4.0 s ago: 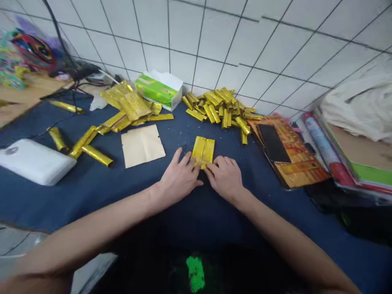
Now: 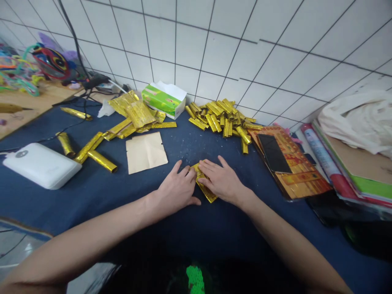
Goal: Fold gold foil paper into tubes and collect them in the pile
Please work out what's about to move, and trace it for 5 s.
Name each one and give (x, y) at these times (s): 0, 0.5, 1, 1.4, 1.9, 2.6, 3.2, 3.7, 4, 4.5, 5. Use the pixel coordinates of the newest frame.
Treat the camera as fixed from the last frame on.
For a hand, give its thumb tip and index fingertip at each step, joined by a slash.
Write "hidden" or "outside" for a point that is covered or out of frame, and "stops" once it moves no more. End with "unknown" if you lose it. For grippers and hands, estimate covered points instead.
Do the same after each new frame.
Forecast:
left hand: (202, 202)/(197, 176) (202, 198)/(198, 171) (204, 215)/(204, 180) (206, 211)/(204, 174) (205, 206)/(203, 171) (204, 211)/(207, 173) (201, 194)/(202, 168) (201, 197)/(202, 168) (201, 192)/(201, 167) (202, 186)/(204, 170) (202, 189)/(209, 180)
right hand: (199, 179)/(196, 167) (198, 188)/(203, 171) (204, 192)/(205, 172) (204, 194)/(205, 173) (206, 192)/(207, 174) (209, 197)/(206, 172) (209, 201)/(211, 181) (204, 200)/(204, 176) (202, 206)/(206, 183) (196, 220)/(203, 188) (198, 221)/(204, 190)

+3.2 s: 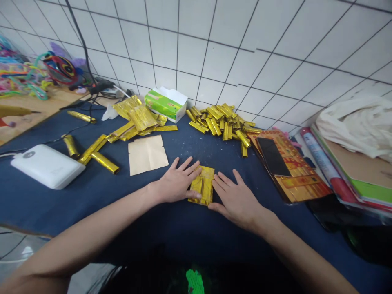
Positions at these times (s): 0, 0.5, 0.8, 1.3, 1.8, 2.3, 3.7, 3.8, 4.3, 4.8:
gold foil paper sheet: (202, 185) (202, 185) (201, 187) (200, 186) (202, 180) (202, 187) (205, 184) (206, 184) (204, 182) (195, 172)
left hand: (202, 197)/(203, 170) (202, 199)/(202, 170) (201, 195)/(202, 170) (202, 189)/(204, 172) (202, 192)/(209, 182) (204, 195)/(207, 174) (205, 195)/(209, 180) (206, 196)/(209, 180) (202, 196)/(209, 179) (203, 214)/(208, 188)
right hand: (209, 203)/(211, 184) (204, 202)/(205, 178) (202, 208)/(206, 185) (197, 222)/(203, 190) (198, 223)/(204, 192) (199, 222)/(204, 194) (201, 224)/(206, 196) (200, 225)/(206, 197) (212, 183)/(211, 179) (202, 213)/(207, 202)

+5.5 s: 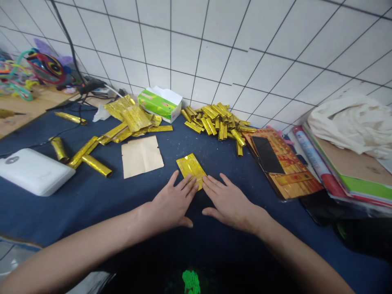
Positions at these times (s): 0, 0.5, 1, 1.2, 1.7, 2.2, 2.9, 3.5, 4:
gold foil paper sheet: (192, 171) (201, 173) (209, 173) (209, 173) (209, 171) (208, 171) (206, 170) (215, 173) (201, 184)
left hand: (196, 224)/(199, 187) (196, 220)/(195, 185) (204, 225)/(205, 184) (202, 221)/(203, 184) (198, 220)/(201, 182) (196, 204)/(199, 175) (193, 195)/(198, 180) (197, 208)/(206, 188) (197, 195)/(193, 182)
right hand: (202, 212)/(201, 185) (202, 220)/(204, 192) (200, 224)/(203, 194) (200, 224)/(202, 194) (192, 226)/(193, 188) (195, 228)/(196, 196) (187, 229)/(188, 192) (197, 193)/(195, 174) (199, 192)/(200, 178)

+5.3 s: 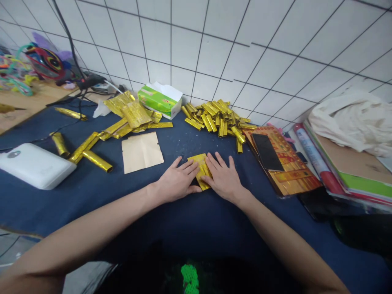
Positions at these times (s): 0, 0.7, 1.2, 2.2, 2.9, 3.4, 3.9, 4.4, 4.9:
left hand: (202, 190)/(200, 170) (191, 177)/(197, 168) (191, 186)/(196, 172) (196, 183)/(197, 180) (195, 174)/(194, 175) (195, 176)/(205, 168) (194, 180)/(205, 173) (204, 199)/(207, 173) (204, 198)/(208, 173)
right hand: (202, 176)/(204, 159) (220, 186)/(206, 171) (216, 180)/(204, 174) (213, 174)/(210, 177) (212, 173)/(213, 178) (212, 173)/(213, 177) (211, 172)/(211, 176) stops

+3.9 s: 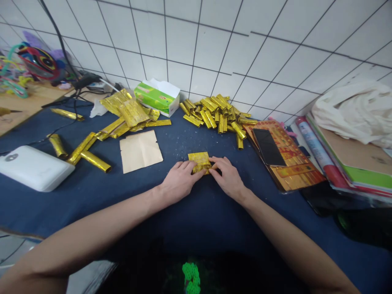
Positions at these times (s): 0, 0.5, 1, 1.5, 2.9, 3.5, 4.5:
left hand: (194, 178)/(205, 171) (205, 196)/(207, 170) (205, 196)/(208, 171) (205, 197)/(207, 171) (201, 204)/(204, 173) (201, 205)/(205, 175) (205, 202)/(205, 165)
right hand: (212, 169)/(211, 173) (213, 168)/(211, 171) (214, 168)/(211, 171) (204, 183)/(202, 171) (205, 182)/(203, 169) (208, 176)/(207, 163) (207, 175)/(205, 160)

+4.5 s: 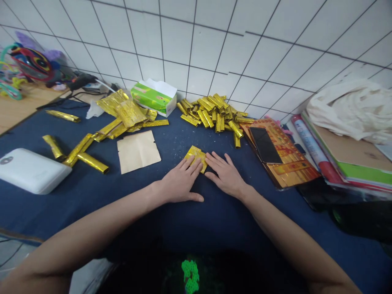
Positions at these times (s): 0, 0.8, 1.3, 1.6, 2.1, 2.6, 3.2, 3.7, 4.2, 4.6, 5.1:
left hand: (204, 200)/(203, 164) (206, 211)/(207, 172) (205, 207)/(208, 170) (205, 208)/(207, 172) (207, 206)/(209, 173) (207, 194)/(204, 176) (207, 201)/(209, 167) (205, 202)/(207, 170) unknown
right hand: (206, 174)/(203, 159) (210, 169)/(203, 159) (205, 161)/(211, 145) (206, 154)/(211, 141) (209, 152)/(210, 141) (210, 159)/(199, 153) (210, 159)/(199, 153) (210, 157)/(201, 152) (209, 154)/(203, 146) (202, 156)/(208, 140) (205, 154)/(211, 141)

